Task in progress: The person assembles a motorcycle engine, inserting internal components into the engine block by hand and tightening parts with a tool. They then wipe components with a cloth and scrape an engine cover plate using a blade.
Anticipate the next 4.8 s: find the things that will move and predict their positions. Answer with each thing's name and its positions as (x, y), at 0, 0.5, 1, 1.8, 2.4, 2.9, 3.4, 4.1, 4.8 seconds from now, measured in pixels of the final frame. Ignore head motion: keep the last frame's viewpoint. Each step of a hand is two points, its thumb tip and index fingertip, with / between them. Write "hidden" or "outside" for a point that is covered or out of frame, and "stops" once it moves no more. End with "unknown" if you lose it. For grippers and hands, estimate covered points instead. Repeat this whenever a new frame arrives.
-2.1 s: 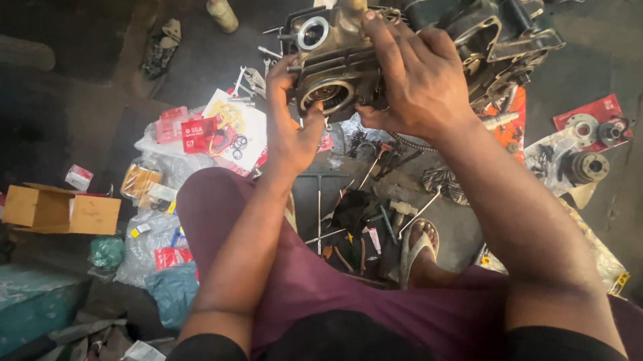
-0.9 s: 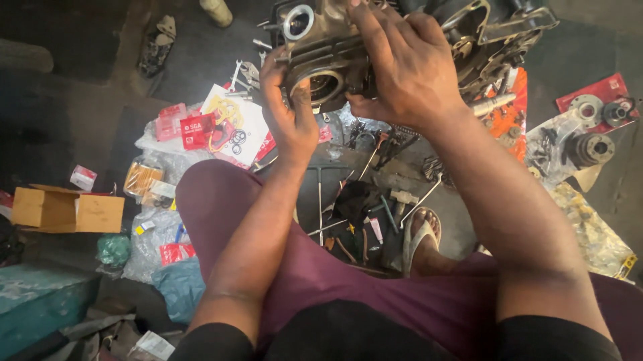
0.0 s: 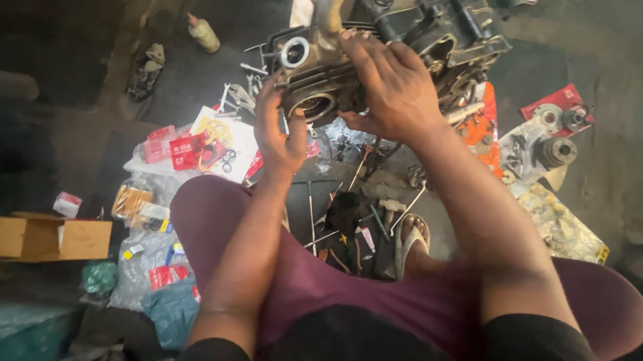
motorcycle engine: (382, 55) (380, 53) (400, 40) (386, 68) (382, 70) (379, 96) (422, 59) stops
black cloth: (345, 213) (345, 213) (345, 213) (345, 213) (345, 213) (350, 210) (382, 232) (372, 237) (363, 241)
small metal bolt: hidden hidden hidden hidden hidden hidden hidden (510, 125) (467, 129)
left hand: (299, 107)/(284, 83) (296, 109)/(281, 77) (337, 104)/(317, 81) (336, 112)/(290, 48) (332, 114)/(286, 53) (284, 109)/(273, 71) (340, 166)/(345, 176) (371, 229)/(360, 240) (442, 188)/(436, 176)
right hand: (345, 117)/(352, 34) (346, 113)/(355, 37) (372, 98)/(385, 26) (486, 2)/(479, 8) unknown

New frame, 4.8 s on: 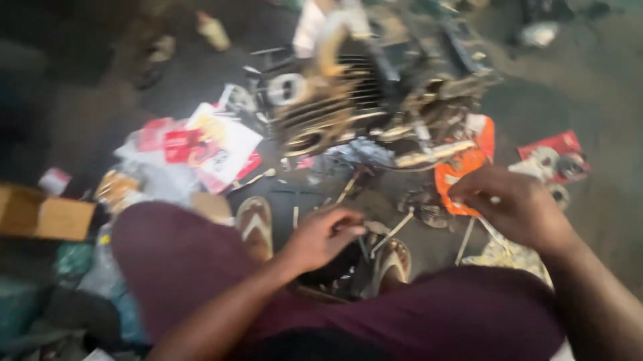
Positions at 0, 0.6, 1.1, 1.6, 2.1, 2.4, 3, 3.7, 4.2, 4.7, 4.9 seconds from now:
motorcycle engine: (374, 92) (374, 92) (374, 92) (374, 92) (374, 92) (374, 92) (344, 112) (356, 110) (359, 102) stops
small metal bolt: (407, 164) (298, 184) (290, 164) (322, 154) (300, 156) (303, 157) hidden hidden hidden hidden hidden
left hand: (358, 234)/(357, 220) (284, 190)/(281, 179) (273, 176)/(272, 166) (279, 181)/(282, 167) (286, 176)/(288, 171) (286, 193)/(286, 181) (257, 178)/(208, 123) (253, 184)/(208, 125) (256, 179)/(207, 122) (263, 179)/(207, 120) (267, 177)/(215, 118)
right hand: (462, 199)/(457, 190) (312, 186)/(314, 173) (295, 161)/(316, 160) (328, 160)/(337, 153) (310, 165)/(312, 155) (304, 169)/(308, 155) (293, 173)/(288, 169) (296, 175)/(292, 173) (302, 170)/(297, 168) (301, 171)/(294, 167) (301, 175)/(291, 172)

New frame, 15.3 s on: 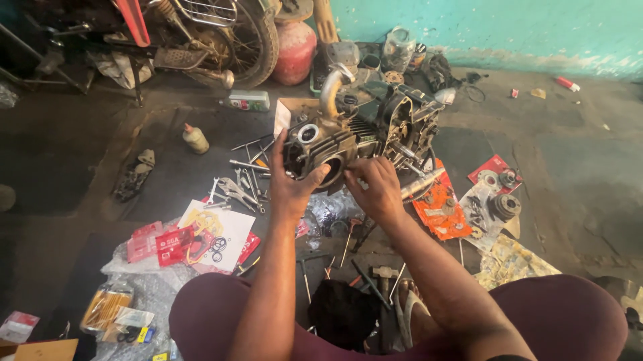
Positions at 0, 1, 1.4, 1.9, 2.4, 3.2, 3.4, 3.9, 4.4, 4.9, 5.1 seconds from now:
left hand: (327, 170)/(284, 130) (322, 173)/(280, 132) (320, 172)/(277, 133) (318, 172)/(275, 133) (314, 173)/(271, 132) stops
right hand: (348, 173)/(351, 166) (343, 176)/(346, 165) (342, 176)/(346, 168) (341, 177)/(342, 165) (341, 176)/(341, 167) (336, 176)/(343, 173) (336, 177)/(338, 167) (336, 177)/(337, 167) (337, 177)/(337, 166) (335, 177)/(337, 169) (332, 173)/(339, 173)

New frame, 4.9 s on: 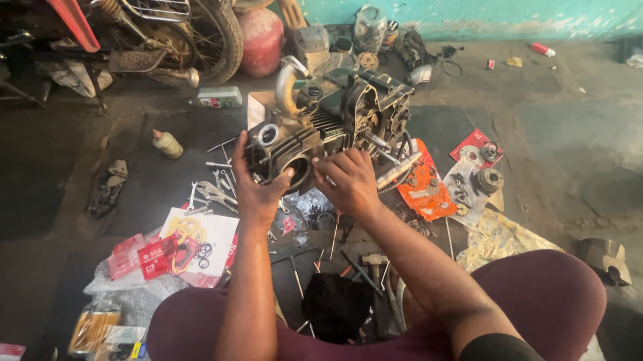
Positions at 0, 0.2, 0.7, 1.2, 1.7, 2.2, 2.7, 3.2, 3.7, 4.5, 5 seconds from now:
motorcycle engine: (329, 121) (327, 120) (328, 120) (332, 121) (331, 118) (332, 120) (327, 123) (319, 128) (319, 131) (328, 134) (341, 124)
left hand: (291, 173)/(244, 133) (289, 170)/(242, 132) (288, 171)/(242, 131) (289, 172)/(243, 131) (288, 172)/(239, 131) (288, 174)/(239, 133) (284, 174)/(236, 134) (281, 182)/(234, 137) (284, 185)/(235, 142) (288, 183)/(235, 144) (309, 167)/(242, 134)
right hand: (316, 172)/(317, 164) (313, 168)/(320, 168) (315, 170)/(317, 164) (314, 168)/(321, 167) (313, 170)/(316, 164) (313, 172)/(316, 166) (311, 174)/(311, 163) (310, 175)/(314, 165) (310, 176)/(311, 175) (325, 181)/(330, 174) (410, 146)/(405, 132)

